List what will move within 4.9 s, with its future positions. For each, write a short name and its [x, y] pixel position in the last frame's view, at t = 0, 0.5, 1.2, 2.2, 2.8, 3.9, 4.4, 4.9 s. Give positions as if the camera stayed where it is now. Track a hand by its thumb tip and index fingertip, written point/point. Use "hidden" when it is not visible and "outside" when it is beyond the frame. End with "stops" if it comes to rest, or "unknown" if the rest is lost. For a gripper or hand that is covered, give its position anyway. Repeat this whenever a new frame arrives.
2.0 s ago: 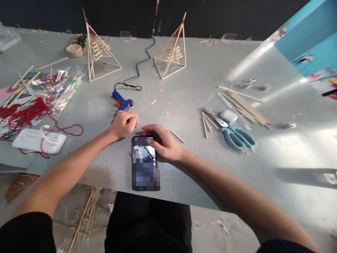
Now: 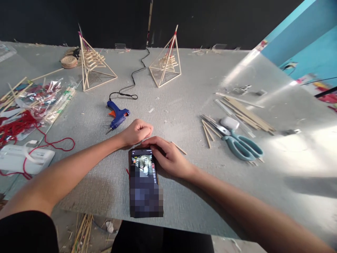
short wooden stick: [179, 148] [179, 148] [179, 148] hidden hidden [188, 153] [176, 141] [166, 131]
left hand: [148, 134]/[142, 139] [150, 134]/[145, 141] [149, 133]/[145, 139] [156, 132]/[155, 134] [156, 134]/[154, 134] [180, 153]/[181, 149] [172, 121]/[164, 129] [179, 127]/[170, 133]
right hand: [151, 149]/[142, 147] [153, 147]/[146, 140] [154, 146]/[148, 140] [166, 135]/[163, 134] [165, 135]/[163, 134] [236, 131]/[237, 126] [177, 122]/[177, 118] [170, 138]/[173, 125]

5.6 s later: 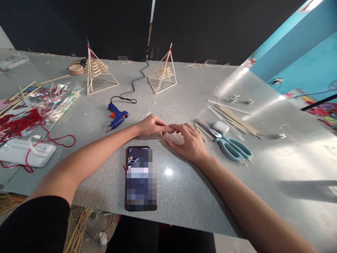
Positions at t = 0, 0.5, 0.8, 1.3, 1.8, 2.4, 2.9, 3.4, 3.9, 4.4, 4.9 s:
right hand: [165, 137]/[167, 128] [163, 141]/[166, 127] [163, 140]/[170, 127] [164, 140]/[169, 123] [165, 140]/[168, 123] [169, 135]/[177, 119] [169, 135]/[176, 119] [168, 135]/[174, 120] [168, 137]/[173, 122] [167, 140]/[168, 123] [165, 140]/[168, 125]

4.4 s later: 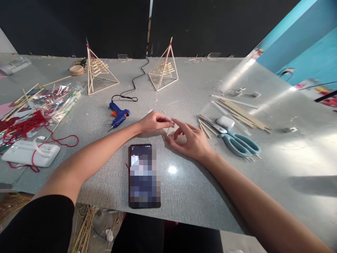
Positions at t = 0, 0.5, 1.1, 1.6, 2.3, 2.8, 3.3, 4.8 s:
short wooden stick: [169, 128] [168, 130] [167, 124] [165, 124] [169, 125] [170, 127] [170, 122] [168, 116]
left hand: [176, 126]/[174, 129] [176, 127]/[172, 130] [172, 121]/[172, 124] [170, 121]/[173, 125] [174, 122]/[174, 128] [174, 128]/[173, 129] [176, 121]/[173, 126] [175, 116]/[167, 125]
right hand: [170, 137]/[170, 120] [167, 138]/[170, 122] [154, 170]/[158, 134] [155, 169]/[153, 141] [156, 169]/[149, 153] [148, 178]/[144, 150] [151, 160]/[148, 143] [154, 158]/[147, 147]

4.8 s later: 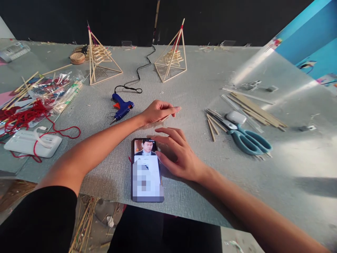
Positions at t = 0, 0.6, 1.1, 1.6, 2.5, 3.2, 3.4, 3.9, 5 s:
short wooden stick: [175, 109] [173, 106] [168, 107] [159, 108] [178, 111] [177, 111] [177, 112] [178, 111] [168, 106]
left hand: [182, 109]/[173, 118] [179, 105]/[169, 115] [176, 103]/[165, 114] [166, 97]/[166, 114] [182, 117]/[178, 103] [181, 118]/[173, 111] [181, 119]/[169, 113] [182, 118]/[174, 111] [177, 95]/[175, 108]
right hand: [158, 152]/[151, 141] [161, 178]/[145, 178] [164, 160]/[152, 160] [163, 157]/[150, 156] [163, 167]/[149, 167] [164, 172]/[150, 173] [161, 167]/[150, 168] [160, 152]/[150, 146] [162, 153]/[150, 147]

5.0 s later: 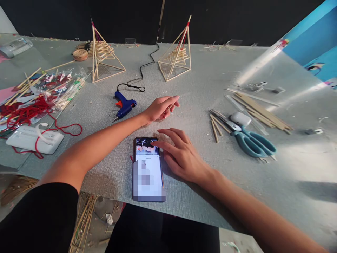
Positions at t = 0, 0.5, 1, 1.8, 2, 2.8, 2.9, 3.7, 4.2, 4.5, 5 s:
short wooden stick: [172, 105] [170, 108] [170, 103] [178, 103] [177, 102] [177, 105] [177, 106] [176, 106] [174, 106] [177, 105] [177, 105]
left hand: [181, 94]/[178, 108] [177, 100]/[179, 109] [175, 93]/[177, 110] [185, 103]/[180, 117] [184, 103]/[183, 112] [184, 113]/[185, 98] [183, 112]/[187, 104] [183, 107]/[184, 112] [184, 108]/[185, 109] [184, 102]/[181, 114] [183, 102]/[178, 114]
right hand: [164, 153]/[152, 146] [166, 152]/[152, 144] [167, 151]/[154, 140] [168, 154]/[153, 152] [170, 148]/[156, 137] [171, 146]/[158, 138] stops

